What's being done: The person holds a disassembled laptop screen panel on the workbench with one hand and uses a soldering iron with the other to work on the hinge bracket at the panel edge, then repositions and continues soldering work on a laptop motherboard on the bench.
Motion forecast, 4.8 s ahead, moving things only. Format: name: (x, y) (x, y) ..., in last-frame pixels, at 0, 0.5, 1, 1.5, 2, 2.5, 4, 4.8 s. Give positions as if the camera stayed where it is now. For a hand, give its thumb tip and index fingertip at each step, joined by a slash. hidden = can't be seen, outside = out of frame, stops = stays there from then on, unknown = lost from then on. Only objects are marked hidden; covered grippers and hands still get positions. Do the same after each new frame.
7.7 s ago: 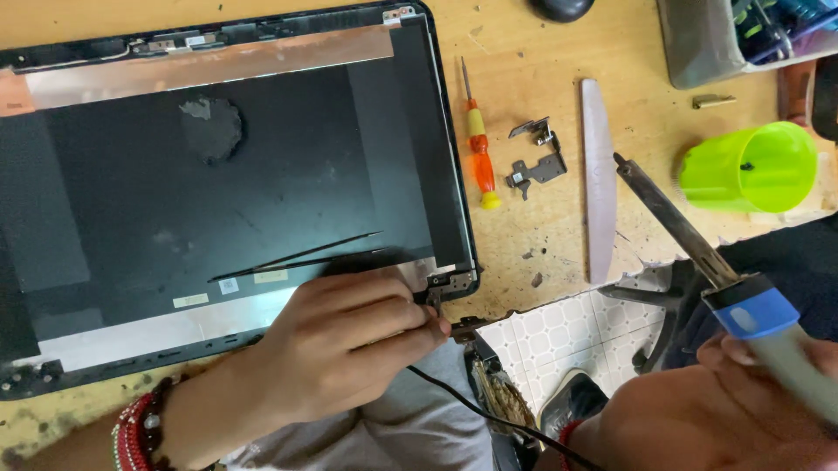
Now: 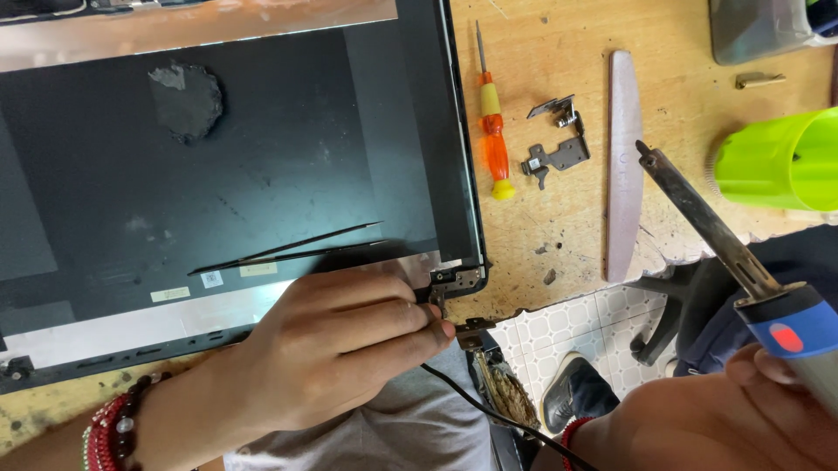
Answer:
soldering iron with blue and grey handle: hidden hidden (784, 348) outside (653, 431) (631, 418) (651, 440) (613, 415)
metal laptop hinge bracket: (456, 311) (457, 312) (363, 172) (359, 186) (372, 177) stops
left hand: (458, 328)/(428, 341) (459, 331)/(432, 342) (339, 216)/(346, 226) (345, 232)/(340, 224) (386, 266)/(376, 250) (385, 263)/(375, 247) stops

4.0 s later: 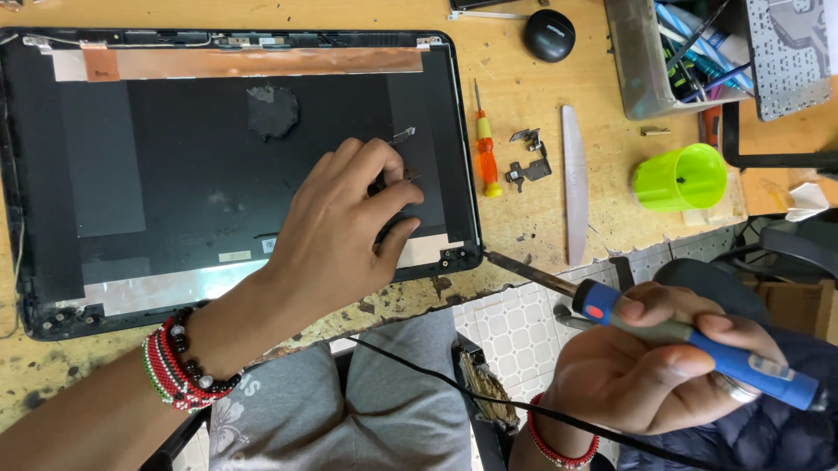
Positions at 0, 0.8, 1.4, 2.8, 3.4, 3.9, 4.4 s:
soldering iron with blue and grey handle: (598, 302) (575, 293) (573, 293) (564, 289) (748, 335) (803, 344) outside
left hand: (417, 219)/(413, 199) (416, 219)/(412, 202) (417, 220)/(414, 199) (417, 218)/(413, 200) (370, 199)/(395, 173) (373, 308)/(386, 296) (255, 344)/(257, 334)
right hand: (688, 345)/(711, 331) (659, 332)/(678, 307) (658, 331)/(673, 305) (645, 333)/(663, 307) (734, 463)/(770, 443) unknown

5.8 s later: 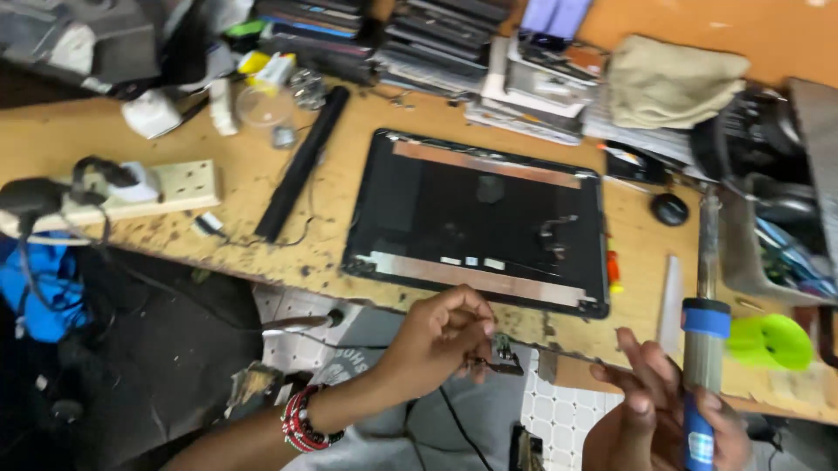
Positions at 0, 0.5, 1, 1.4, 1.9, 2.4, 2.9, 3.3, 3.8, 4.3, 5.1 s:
soldering iron with blue and grey handle: (706, 319) (456, 283) (451, 269) (448, 284) (439, 276) (447, 279) (446, 278) (435, 270) (445, 279) (436, 271) (440, 274)
metal laptop hinge bracket: (499, 357) (377, 337) (377, 308) (366, 296) stops
left hand: (493, 325)/(488, 329) (351, 312)/(350, 322) (314, 283)/(324, 260) (322, 262)/(321, 258) (325, 256)/(325, 256) stops
right hand: (666, 406)/(690, 384) (415, 373)/(441, 345) (444, 340)/(421, 319) (435, 336)/(412, 327) (414, 336)/(417, 318) (413, 353)/(429, 325) (403, 343)/(423, 319) (388, 342)/(415, 309) (430, 330)/(408, 315) (387, 339)/(415, 311) (389, 333)/(423, 313)

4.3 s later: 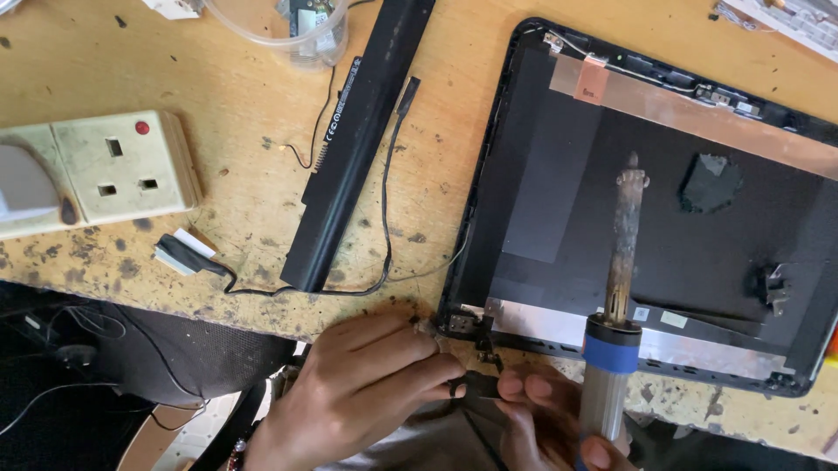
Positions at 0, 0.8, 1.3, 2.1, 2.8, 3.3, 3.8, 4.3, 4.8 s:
right hand: (510, 427)/(589, 448) (511, 411)/(593, 441) (521, 433)/(588, 444) (525, 433)/(583, 441) (552, 433)/(558, 404) (564, 438)/(557, 401) (563, 441)/(553, 404) (512, 416)/(589, 431) (509, 424)/(591, 442)

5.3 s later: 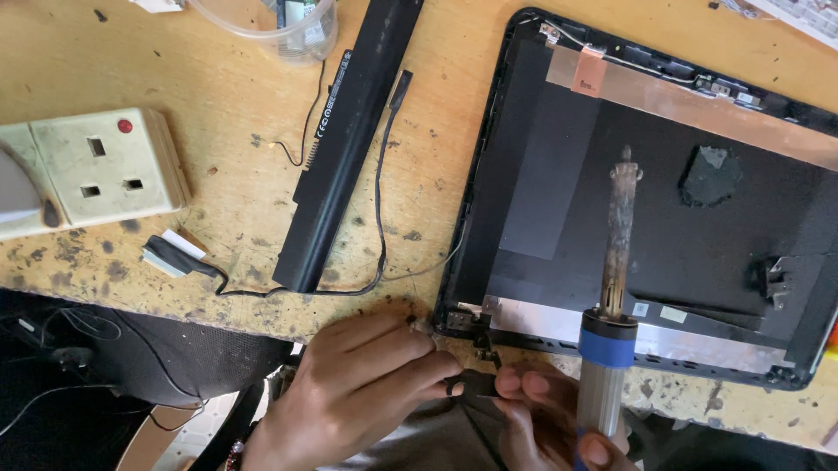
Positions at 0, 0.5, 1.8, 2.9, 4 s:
soldering iron with blue and grey handle: (608, 341) (606, 344) (612, 341) (678, 351) (665, 353)
right hand: (566, 444)/(555, 404) (527, 422)/(566, 416) (568, 429)/(544, 386) (606, 463)/(646, 463) (627, 441)/(573, 390)

